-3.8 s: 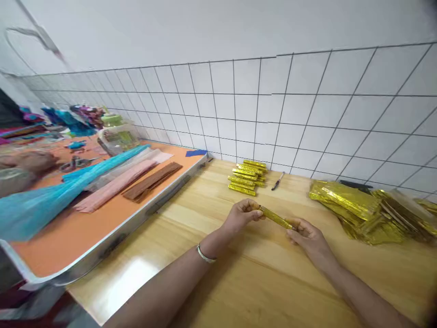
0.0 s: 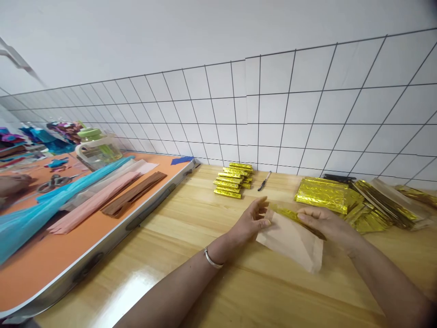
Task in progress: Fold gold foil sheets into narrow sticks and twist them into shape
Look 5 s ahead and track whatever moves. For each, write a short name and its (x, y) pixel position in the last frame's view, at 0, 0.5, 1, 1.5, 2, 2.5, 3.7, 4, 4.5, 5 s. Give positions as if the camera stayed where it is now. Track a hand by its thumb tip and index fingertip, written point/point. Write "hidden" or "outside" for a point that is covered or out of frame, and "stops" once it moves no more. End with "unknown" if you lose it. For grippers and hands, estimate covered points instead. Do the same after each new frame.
gold foil sheet with tan paper backing: (291, 238) (281, 239) (284, 249) (279, 244) (278, 236) (278, 232) (278, 236) (282, 239) stops
left hand: (272, 222)/(268, 200) (266, 224)/(264, 218) (282, 250)/(283, 230) (271, 264)/(275, 231) (266, 266)/(271, 230) (264, 243)/(264, 244) (280, 271)/(284, 247) (266, 235)/(271, 223) (263, 238)/(256, 233) (264, 231)/(266, 230)
right hand: (299, 215)/(293, 222) (290, 221)/(287, 218) (281, 226)/(276, 215) (291, 253)/(285, 228) (299, 261)/(280, 246) (289, 254)/(286, 257) (297, 241)/(299, 231) (296, 241)/(297, 233) (295, 241)/(296, 230) (301, 237)/(295, 243)

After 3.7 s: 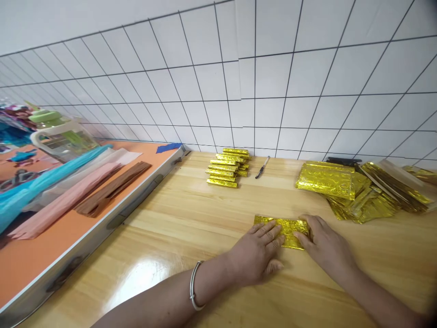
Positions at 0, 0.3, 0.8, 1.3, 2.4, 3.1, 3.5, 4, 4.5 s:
left hand: (284, 268)/(287, 240) (267, 227)/(272, 215) (263, 231)/(256, 227) (265, 225)/(267, 223) (263, 222)/(266, 228) (259, 220)/(259, 230) (262, 224)/(261, 226) (276, 264)/(293, 255) (282, 298)/(292, 251)
right hand: (300, 231)/(302, 220) (299, 231)/(300, 223) (300, 233)/(300, 220) (308, 231)/(300, 236) (306, 236)/(295, 230) (303, 235)/(300, 242) (300, 231)/(299, 233) (297, 230)/(299, 231) (281, 267)/(277, 239)

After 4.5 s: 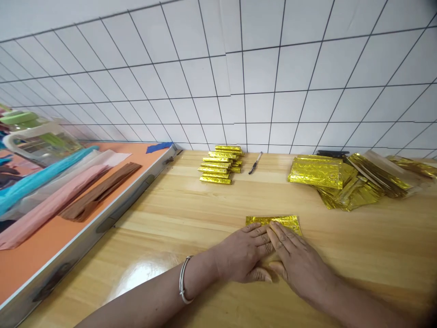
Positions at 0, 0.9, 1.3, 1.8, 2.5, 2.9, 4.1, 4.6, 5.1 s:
gold foil sheet with tan paper backing: (274, 229) (272, 230) (272, 230) (270, 229) (270, 232) (270, 231) (262, 216) (263, 217) (265, 220)
left hand: (275, 285)/(284, 241) (249, 276)/(257, 243) (243, 277)/(251, 244) (253, 243)/(266, 229) (260, 271)/(266, 236) (253, 239)/(261, 230) (244, 226)/(242, 203) (243, 227)/(242, 199) (244, 230)/(251, 225)
right hand: (275, 257)/(270, 231) (300, 270)/(289, 246) (311, 276)/(299, 248) (279, 258)/(271, 226) (278, 262)/(274, 228) (291, 248)/(283, 225) (280, 218)/(276, 196) (281, 216)/(277, 209) (295, 231)/(287, 231)

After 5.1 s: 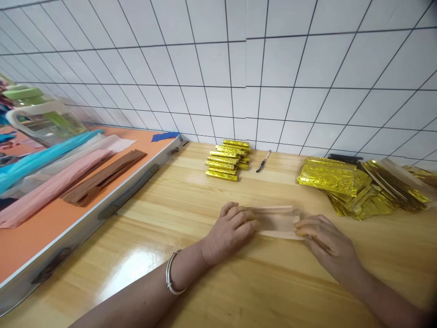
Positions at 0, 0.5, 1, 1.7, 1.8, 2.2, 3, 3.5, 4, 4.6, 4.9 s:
gold foil sheet with tan paper backing: (274, 222) (279, 245) (278, 240) (282, 237) (282, 239) (280, 242) (281, 239) (283, 245) (281, 253) stops
left hand: (252, 230)/(260, 226) (251, 258)/(256, 252) (255, 236)/(250, 241) (262, 248)/(268, 240) (276, 280)/(281, 251) (284, 311)/(284, 255) (287, 313)/(289, 258) (261, 303)/(271, 259) outside/(290, 324) (275, 284)/(281, 245) (279, 270)/(281, 245)
right hand: (307, 237)/(298, 236) (304, 267)/(297, 263) (299, 246)/(294, 244) (298, 245)/(297, 244) (298, 245)/(297, 244) (299, 245)/(297, 244) (289, 290)/(283, 256) (306, 295)/(297, 261) (286, 253)/(284, 226) (285, 265)/(283, 230) (282, 265)/(281, 231)

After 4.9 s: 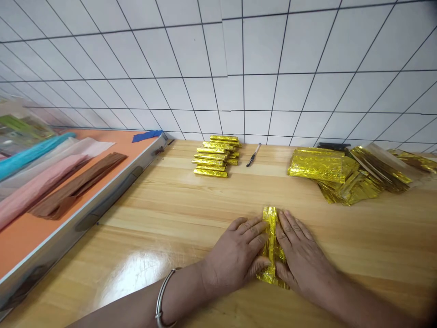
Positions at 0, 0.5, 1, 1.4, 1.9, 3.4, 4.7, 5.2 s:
left hand: (271, 264)/(273, 239) (278, 276)/(280, 235) (278, 296)/(278, 230) (273, 280)/(275, 231) (277, 283)/(277, 239) (285, 300)/(283, 242) (283, 300)/(283, 250) outside/(274, 284)
right hand: (276, 258)/(274, 224) (270, 261)/(268, 232) (272, 260)/(267, 232) (276, 255)/(271, 226) (280, 253)/(276, 221) (279, 255)/(279, 224) (272, 242)/(264, 215) (272, 239)/(265, 213)

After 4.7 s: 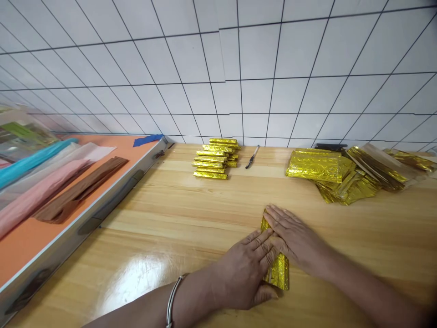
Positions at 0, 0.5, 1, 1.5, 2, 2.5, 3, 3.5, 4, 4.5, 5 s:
gold foil sheet with tan paper backing: (275, 248) (273, 248) (273, 248) (273, 248) (271, 242) (274, 228) (271, 231) (271, 244) stops
left hand: (282, 297)/(281, 249) outside/(273, 282) outside/(278, 282) outside/(280, 280) (282, 301)/(275, 279) (287, 259)/(278, 257) (285, 259)/(280, 256) (274, 302)/(284, 270) (280, 309)/(282, 279) (279, 312)/(284, 274) (277, 309)/(286, 274)
right hand: (271, 241)/(263, 215) (271, 239)/(264, 214) (270, 240)/(264, 215) (271, 236)/(265, 212) (272, 226)/(268, 204) (273, 209)/(267, 194) (278, 222)/(263, 212) (274, 231)/(259, 219) (272, 239)/(258, 221) (272, 238)/(259, 224) (272, 237)/(259, 220)

